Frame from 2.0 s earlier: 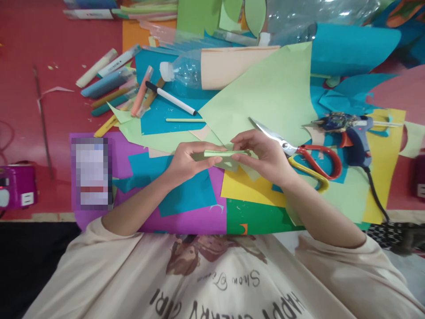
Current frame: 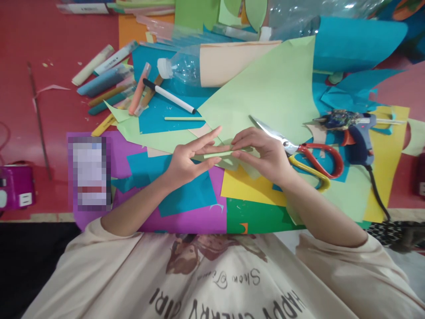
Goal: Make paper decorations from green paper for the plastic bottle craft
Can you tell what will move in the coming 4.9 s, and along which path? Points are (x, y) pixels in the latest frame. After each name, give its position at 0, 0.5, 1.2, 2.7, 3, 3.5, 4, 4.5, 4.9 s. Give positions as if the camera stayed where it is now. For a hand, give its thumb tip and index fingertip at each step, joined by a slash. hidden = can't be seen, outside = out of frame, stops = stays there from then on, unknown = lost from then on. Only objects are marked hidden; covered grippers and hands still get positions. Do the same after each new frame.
rolled green paper tube: (228, 153) (227, 152) (227, 150) (226, 148) (227, 146) (224, 150) (223, 149) (221, 148) (219, 146)
left hand: (222, 162)/(221, 126) (220, 160)/(220, 127) (220, 158)/(224, 146) (219, 152)/(219, 138) (219, 152)/(218, 133) (220, 157)/(223, 149) (219, 153)/(222, 149) (218, 152)/(218, 147) (218, 148)/(218, 148)
right hand: (231, 153)/(230, 156) (229, 154)/(229, 149) (232, 155)/(228, 149) (237, 155)/(229, 148) (238, 152)/(231, 145) (235, 155)/(228, 149) (234, 156)/(228, 148) (237, 154)/(229, 144) (244, 149)/(232, 143)

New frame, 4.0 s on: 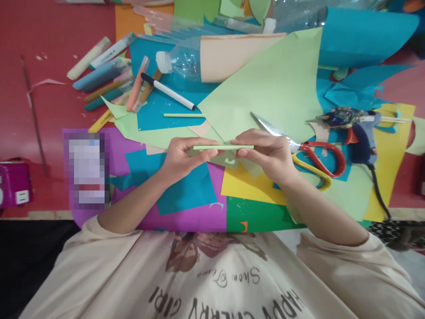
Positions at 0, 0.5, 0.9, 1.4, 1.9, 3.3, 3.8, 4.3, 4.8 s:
rolled green paper tube: (224, 147) (222, 145) (220, 144) (218, 143) (216, 143) (222, 146) (224, 150) (222, 153) (215, 148)
left hand: (219, 151)/(222, 147) (218, 149)/(219, 144) (218, 146)/(218, 146) (216, 145)/(217, 146) (211, 145)/(213, 145) (218, 152)/(221, 144) (220, 156)/(223, 147) (224, 160)/(229, 151) (217, 150)/(223, 146)
right hand: (235, 154)/(228, 146) (238, 152)/(230, 141) (245, 147)/(232, 141) (248, 142)/(234, 141) (252, 134)/(236, 143) (232, 154)/(224, 141) (231, 156)/(223, 149) (229, 156)/(222, 156) (233, 149)/(225, 148)

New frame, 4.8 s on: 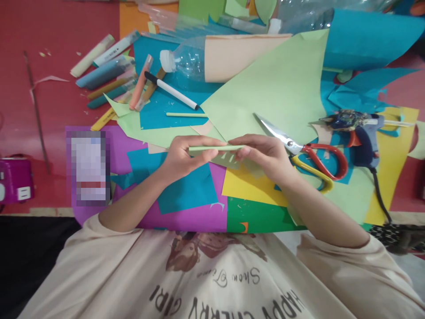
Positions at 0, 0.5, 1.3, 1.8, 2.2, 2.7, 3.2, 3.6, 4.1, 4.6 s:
rolled green paper tube: (218, 148) (178, 108) (179, 108) (181, 110) (179, 116) stops
rolled green paper tube: (186, 114) (186, 114) (185, 121) (185, 124) (180, 122) stops
large light green paper sheet: (274, 89) (274, 89) (274, 89) (274, 89) (274, 89) (274, 90) (278, 99) (279, 98) (279, 97) (273, 97)
rounded peach paper cutout: hidden hidden hidden hidden hidden hidden (249, 123) (249, 123) (240, 126) (166, 82)
left hand: (220, 150)/(225, 147) (184, 109)/(176, 94) (201, 129)/(210, 123) (190, 123)/(198, 119) (183, 115)/(183, 111) (190, 116)/(200, 116) (208, 138)/(213, 136) (237, 142)/(241, 137) (226, 157)/(230, 152) (151, 108)/(161, 92)
right hand: (236, 149)/(227, 148) (251, 130)/(234, 133) (244, 144)/(251, 150) (241, 142)/(254, 149) (244, 133)/(239, 146) (240, 143)/(237, 150) (287, 131)/(288, 138) (290, 126)/(289, 138) (291, 126)/(289, 136) (242, 150)/(247, 164)

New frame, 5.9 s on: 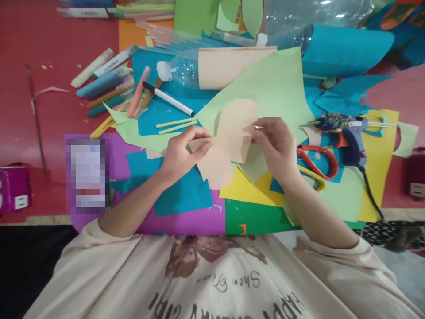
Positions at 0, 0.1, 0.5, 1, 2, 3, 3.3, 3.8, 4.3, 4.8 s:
blue hot glue gun: (349, 134) (349, 134) (349, 134) (349, 134) hidden (272, 158) (264, 160) (262, 161) (264, 161) (271, 160)
left hand: (211, 142)/(209, 138) (215, 144)/(211, 142) (220, 147)/(213, 129) (222, 152)/(224, 157) (226, 155)/(226, 158) (227, 157)/(212, 169) (223, 156)/(206, 168) (222, 157)/(210, 168) (225, 155)/(204, 167) (225, 156)/(220, 168)
right hand: (254, 133)/(252, 129) (251, 136)/(251, 123) (232, 156)/(235, 163) (313, 131)/(307, 134) unknown

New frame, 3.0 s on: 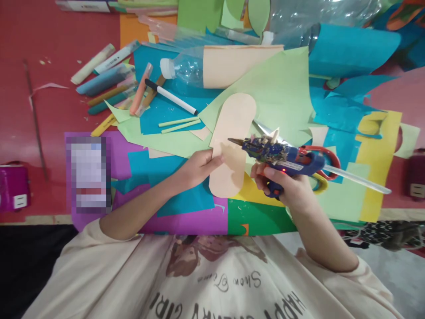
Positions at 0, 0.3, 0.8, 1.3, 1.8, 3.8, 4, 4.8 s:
blue hot glue gun: (279, 159) (270, 160) (268, 161) (269, 161) (276, 160) hidden hidden (344, 129)
left hand: (231, 156)/(215, 169) (227, 156)/(210, 167) (226, 157)/(213, 168) (230, 155)/(207, 167) (229, 156)/(223, 167) (229, 154)/(222, 164) (229, 153)/(221, 164) (186, 127)/(186, 127)
right hand: (260, 169)/(255, 175) (249, 173)/(250, 179) (248, 170)/(250, 180) (250, 170)/(252, 180) (254, 170)/(259, 182) unknown

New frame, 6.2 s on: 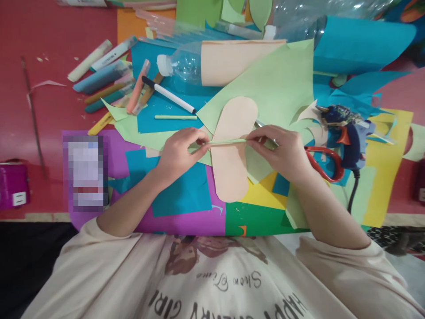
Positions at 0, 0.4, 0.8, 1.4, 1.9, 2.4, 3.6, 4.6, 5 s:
rolled green paper tube: (228, 142) (228, 144) (227, 143) (227, 145) (227, 146) (227, 146) (224, 157) (224, 157) (225, 154)
rounded peach paper cutout: (231, 148) (231, 148) (231, 148) (231, 149) (231, 149) (231, 149) (226, 155) stops
left hand: (208, 143)/(208, 145) (207, 146)/(209, 150) (207, 146)/(207, 149) (208, 147)/(206, 150) (208, 149)/(205, 153) (209, 149)/(205, 155) (228, 165)/(225, 148) (225, 160)/(227, 152) (225, 160)/(228, 149)
right hand: (249, 141)/(244, 144) (248, 142)/(244, 145) (249, 142)/(243, 145) (248, 142)/(243, 146) (249, 143)/(243, 149) (248, 144)/(245, 152) (232, 159)/(228, 159) (230, 160)/(228, 160) (231, 157)/(230, 153)

